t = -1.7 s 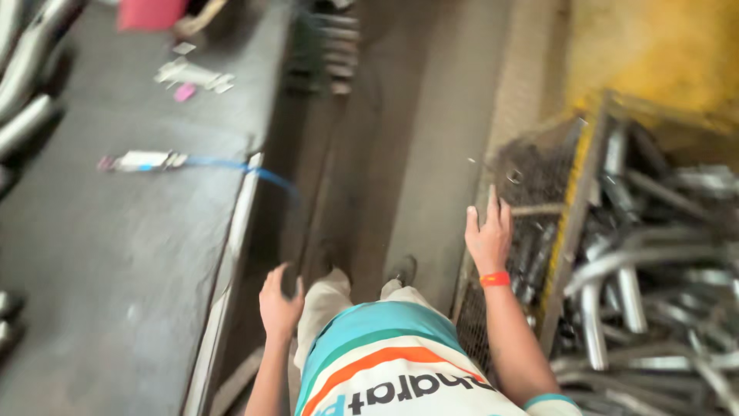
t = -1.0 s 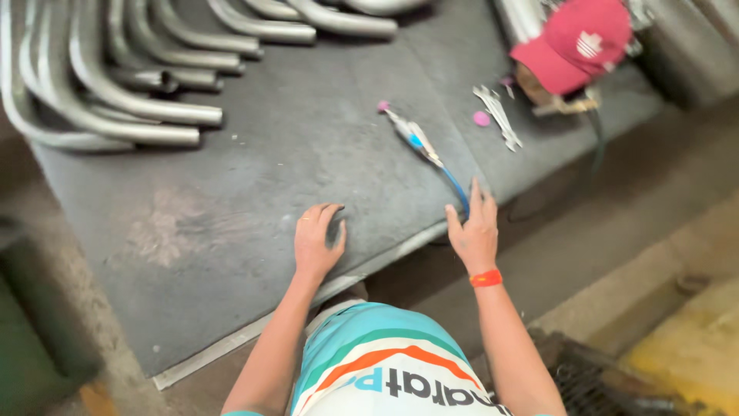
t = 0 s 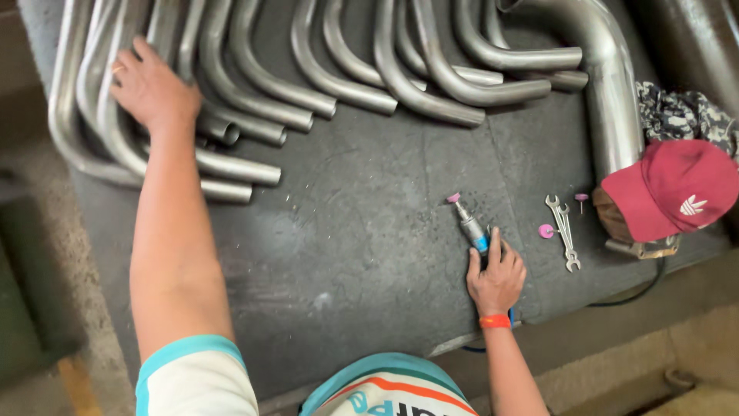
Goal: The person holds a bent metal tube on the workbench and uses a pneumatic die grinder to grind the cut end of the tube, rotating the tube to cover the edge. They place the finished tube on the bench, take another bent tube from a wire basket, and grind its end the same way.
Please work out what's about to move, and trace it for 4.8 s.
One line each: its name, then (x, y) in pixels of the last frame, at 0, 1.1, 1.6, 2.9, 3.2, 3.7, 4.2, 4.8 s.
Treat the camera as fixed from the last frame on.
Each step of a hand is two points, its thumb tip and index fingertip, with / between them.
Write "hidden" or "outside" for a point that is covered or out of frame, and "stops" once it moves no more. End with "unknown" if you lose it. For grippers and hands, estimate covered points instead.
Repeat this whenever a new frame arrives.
bent steel tube with flange: (121, 55) (218, 235) (299, 262) (360, 244) (361, 235) stops
pneumatic die grinder with pink stone: (475, 233) (475, 233) (498, 299) outside outside outside outside (474, 410)
left hand: (192, 86)/(135, 42) (184, 257)/(189, 219) (290, 272)/(278, 235) (324, 229)/(328, 227) (330, 217)/(333, 217) stops
right hand: (473, 251)/(497, 228) (481, 248)/(510, 228) (486, 308)/(510, 291) outside/(497, 399) (461, 409)/(488, 387) (466, 407)/(498, 390) (467, 411)/(498, 393) (458, 400)/(480, 376)

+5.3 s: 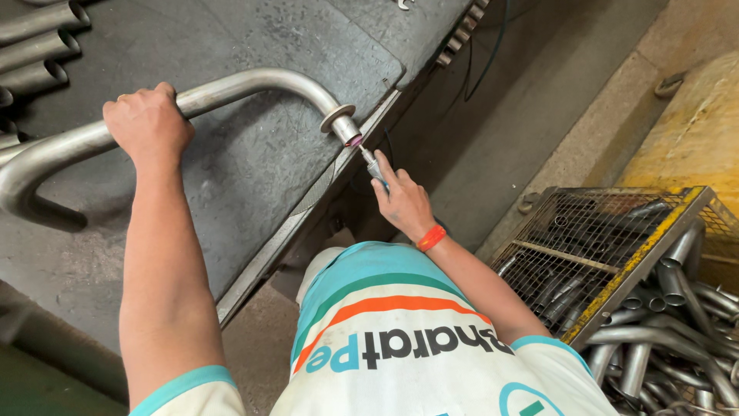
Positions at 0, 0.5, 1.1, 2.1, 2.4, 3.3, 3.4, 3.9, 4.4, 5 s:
pneumatic die grinder with pink stone: (378, 173) (375, 175) (374, 173) (373, 175) (373, 175) (378, 171) (374, 175) (376, 172) (373, 175) (375, 188)
right hand: (375, 183)/(379, 151) (372, 181)/(375, 153) (373, 180)/(376, 151) (372, 180)/(375, 153) (372, 179)/(375, 153) (376, 179)/(379, 153) (374, 178)/(378, 152) (374, 179)/(378, 151) (373, 180)/(377, 152) (374, 196)/(374, 165)

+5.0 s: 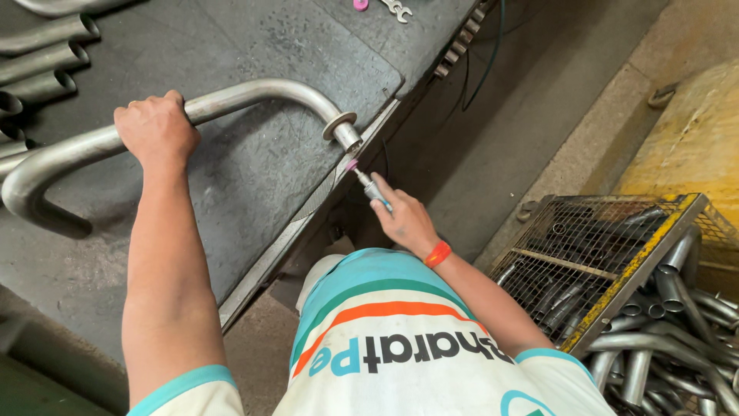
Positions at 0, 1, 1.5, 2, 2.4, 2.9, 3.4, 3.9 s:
pneumatic die grinder with pink stone: (375, 194) (374, 180) (378, 175) (366, 187) (373, 187) (374, 183) (378, 179) (374, 177)
right hand: (374, 202)/(374, 171) (373, 184)/(377, 160) (377, 182)/(382, 153) (366, 194)/(366, 165) (373, 193)/(374, 164) (374, 190)/(375, 161) stops

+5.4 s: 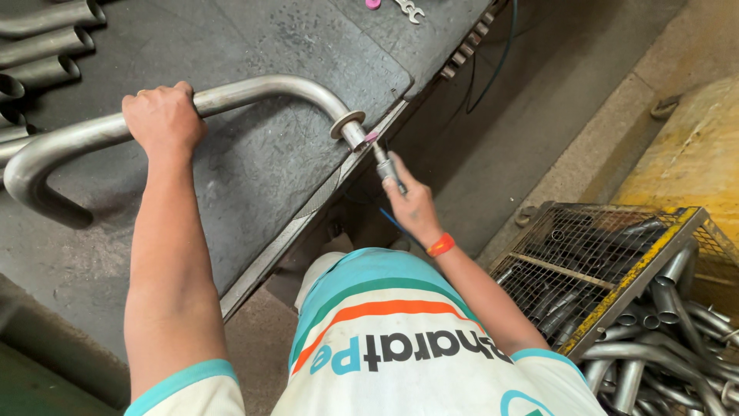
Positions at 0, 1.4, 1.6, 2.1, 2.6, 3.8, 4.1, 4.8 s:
pneumatic die grinder with pink stone: (388, 172) (371, 158) (368, 159) (372, 162) (369, 157) (367, 159) (370, 160) (374, 159)
right hand: (387, 180)/(392, 152) (369, 162)/(370, 151) (364, 165)/(375, 143) (377, 160)/(368, 159) (366, 162)/(368, 146) (368, 164)/(366, 150) (368, 164)/(365, 160) (374, 169)/(373, 151)

